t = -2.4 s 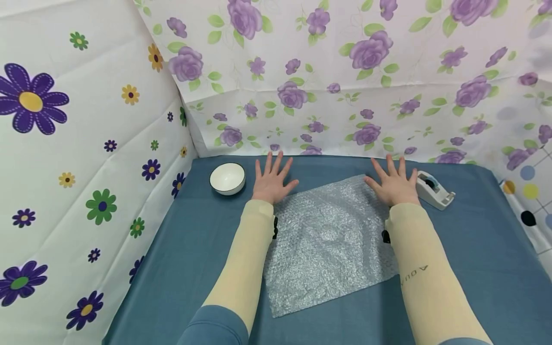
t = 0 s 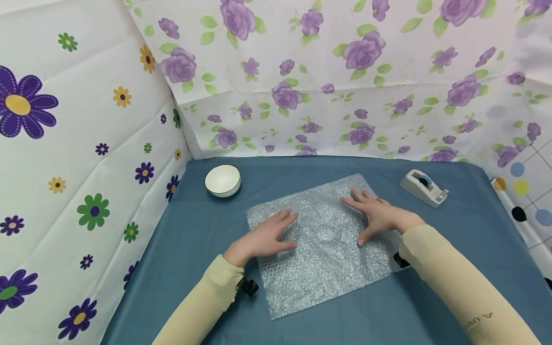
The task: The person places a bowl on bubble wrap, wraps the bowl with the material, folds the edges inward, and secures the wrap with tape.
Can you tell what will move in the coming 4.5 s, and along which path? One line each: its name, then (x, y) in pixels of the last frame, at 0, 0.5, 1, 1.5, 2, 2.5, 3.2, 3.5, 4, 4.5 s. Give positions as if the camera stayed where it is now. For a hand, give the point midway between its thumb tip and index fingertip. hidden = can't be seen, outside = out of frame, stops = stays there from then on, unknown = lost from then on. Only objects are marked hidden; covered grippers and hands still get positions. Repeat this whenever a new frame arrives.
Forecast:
clear bubble wrap sheet: (324, 240) (324, 239) (324, 238) (324, 237) (322, 231) stops

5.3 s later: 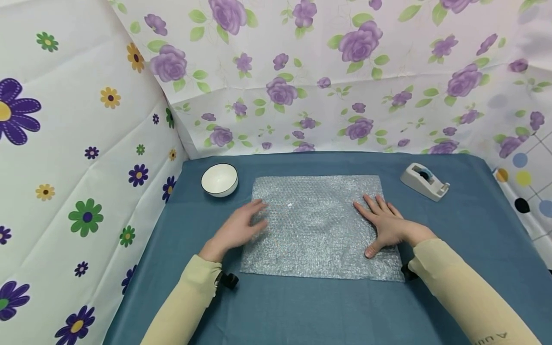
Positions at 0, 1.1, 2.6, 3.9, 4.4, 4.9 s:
white bowl with dark rim: (220, 180) (220, 180) (220, 180) (220, 180) (234, 180) (259, 183)
left hand: (265, 212) (201, 184) (210, 187) (209, 188) (221, 186) (243, 186)

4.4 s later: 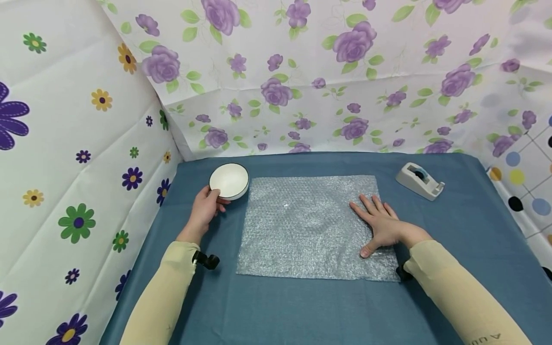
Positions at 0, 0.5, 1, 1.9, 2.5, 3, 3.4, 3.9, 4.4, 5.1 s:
white bowl with dark rim: (229, 181) (254, 184) (281, 196) (311, 212) (315, 213) stops
left hand: (217, 187) (239, 187) (263, 195) (293, 208) (297, 209) stops

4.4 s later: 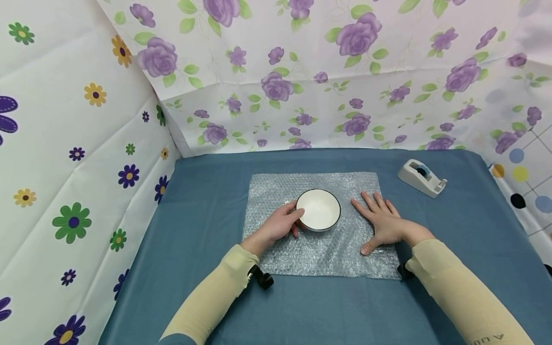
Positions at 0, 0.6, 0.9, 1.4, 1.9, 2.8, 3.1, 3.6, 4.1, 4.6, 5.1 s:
left hand: (300, 204) (299, 204) (299, 204) (300, 206) (299, 206) (283, 199) (277, 195) (285, 206) (290, 221) unknown

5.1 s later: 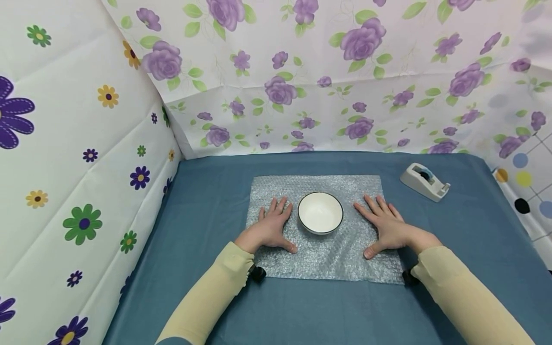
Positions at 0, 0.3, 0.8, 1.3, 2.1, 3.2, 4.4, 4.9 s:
right hand: (352, 225) (354, 226) (360, 227) (378, 236) (389, 272) (379, 230) (343, 201) (331, 198)

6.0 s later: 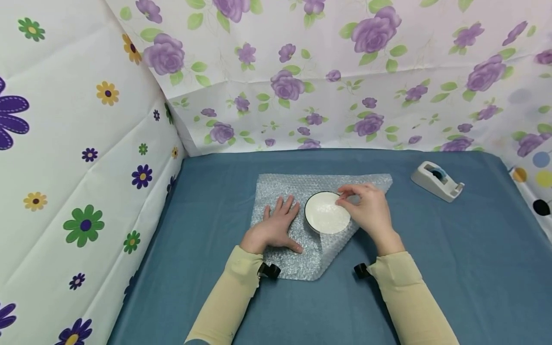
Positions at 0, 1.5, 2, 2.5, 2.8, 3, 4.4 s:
left hand: (298, 223) (320, 217) (325, 230) stops
right hand: (333, 196) (329, 203) (329, 203) (328, 200) (329, 199) (329, 199) (382, 171)

